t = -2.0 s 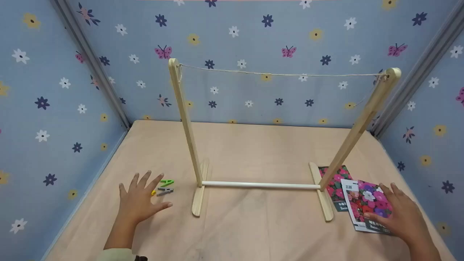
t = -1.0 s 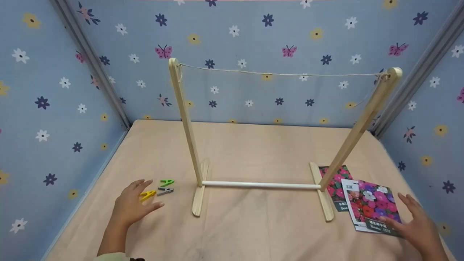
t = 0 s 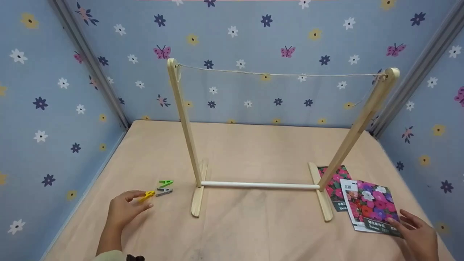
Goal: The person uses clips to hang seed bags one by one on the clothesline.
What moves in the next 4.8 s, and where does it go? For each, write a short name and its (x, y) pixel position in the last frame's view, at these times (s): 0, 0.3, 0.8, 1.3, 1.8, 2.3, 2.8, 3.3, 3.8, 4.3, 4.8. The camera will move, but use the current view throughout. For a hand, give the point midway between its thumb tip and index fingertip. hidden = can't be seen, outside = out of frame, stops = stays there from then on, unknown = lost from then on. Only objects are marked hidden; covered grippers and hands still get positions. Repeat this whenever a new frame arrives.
yellow clip: (148, 195) (148, 195) (148, 195) (150, 198) (149, 198) (150, 198) (150, 198) (152, 195) (160, 190) (169, 185) (183, 179)
dark seed bag with pink, purple and white petunias: (378, 207) (378, 207) (377, 206) (372, 207) (369, 207) (368, 208) (370, 207) (374, 206) (378, 205) (372, 199) (362, 194)
left hand: (145, 194) (145, 194) (141, 193) (141, 197) (142, 198) (142, 198) (142, 197) (144, 193) (150, 186) (159, 181) (173, 176)
right hand: (390, 209) (387, 209) (381, 210) (379, 211) (377, 212) (376, 212) (381, 208) (389, 208) (386, 206) (381, 199) (373, 195)

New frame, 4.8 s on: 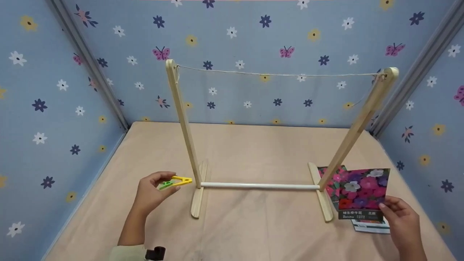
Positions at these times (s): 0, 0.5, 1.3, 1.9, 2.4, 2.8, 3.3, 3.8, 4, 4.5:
yellow clip: (183, 181) (200, 179) (222, 168) (246, 149) (259, 129) (270, 113) (286, 91) (304, 73) (310, 68) (319, 74)
dark seed bag with pink, purple and white petunias: (362, 194) (348, 193) (331, 188) (329, 180) (329, 180) (329, 175) (329, 162) (329, 149) (329, 145) (337, 125)
left hand: (172, 177) (190, 175) (213, 165) (236, 145) (249, 125) (260, 110) (275, 86) (294, 67) (299, 63) (308, 68)
right hand: (373, 195) (359, 195) (346, 191) (345, 184) (345, 183) (345, 179) (347, 165) (347, 154) (347, 149) (352, 133)

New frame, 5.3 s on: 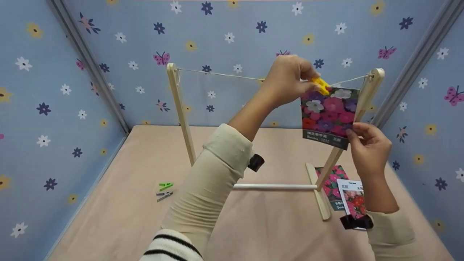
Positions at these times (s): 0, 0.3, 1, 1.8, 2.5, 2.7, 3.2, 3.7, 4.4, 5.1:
dark seed bag with pink, purple and white petunias: (329, 117) (329, 118) (307, 108) (311, 115) stops
left hand: (314, 78) (317, 79) (320, 77) (311, 83) (292, 110) (283, 119) (259, 134) (240, 145) (207, 153) (178, 160)
right hand: (344, 124) (345, 124) (350, 127) (357, 136) (357, 146) (354, 149) (348, 155) (347, 162) (350, 168) (357, 175)

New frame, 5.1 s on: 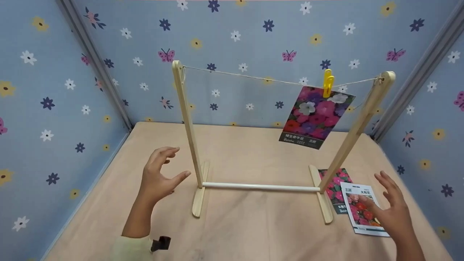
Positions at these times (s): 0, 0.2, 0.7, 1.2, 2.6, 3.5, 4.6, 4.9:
left hand: (181, 158) (174, 161) (165, 169) (157, 178) (157, 193) (159, 193) (158, 193) (161, 190)
right hand: (362, 180) (367, 181) (381, 188) (386, 195) (375, 208) (366, 209) (380, 209) (380, 206)

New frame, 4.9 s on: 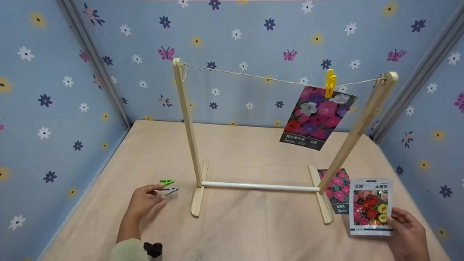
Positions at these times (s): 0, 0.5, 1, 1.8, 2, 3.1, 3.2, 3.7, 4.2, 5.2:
gray clip: (170, 191) (174, 183) (183, 177) (200, 162) (204, 157) (227, 121) (229, 116) (237, 94) (243, 73) (260, 80)
white seed bag with red and yellow flowers: (370, 207) (368, 202) (358, 197) (334, 184) (331, 182) (304, 160) (300, 157) (291, 144) (280, 134) (272, 115)
left hand: (160, 189) (164, 181) (172, 175) (189, 158) (193, 153) (216, 117) (217, 112) (226, 89) (232, 68) (249, 71)
right hand: (380, 207) (377, 202) (367, 198) (349, 185) (346, 182) (322, 160) (320, 158) (309, 145) (299, 135) (288, 123)

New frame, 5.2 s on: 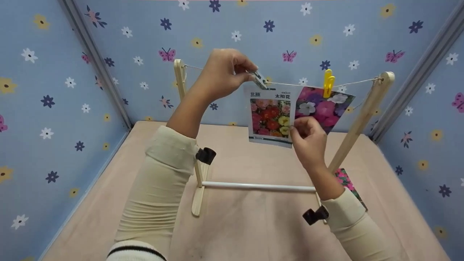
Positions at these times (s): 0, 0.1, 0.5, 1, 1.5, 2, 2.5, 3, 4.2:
white seed bag with red and yellow flowers: (271, 115) (270, 115) (269, 117) (264, 114) (253, 116) (258, 114) stops
left hand: (249, 71) (251, 72) (253, 74) (256, 74) (256, 71) (246, 77) (234, 96) (223, 117) (187, 150)
right hand: (287, 122) (286, 122) (283, 125) (282, 126) (289, 131) (294, 141) (307, 147) (319, 160) (353, 171)

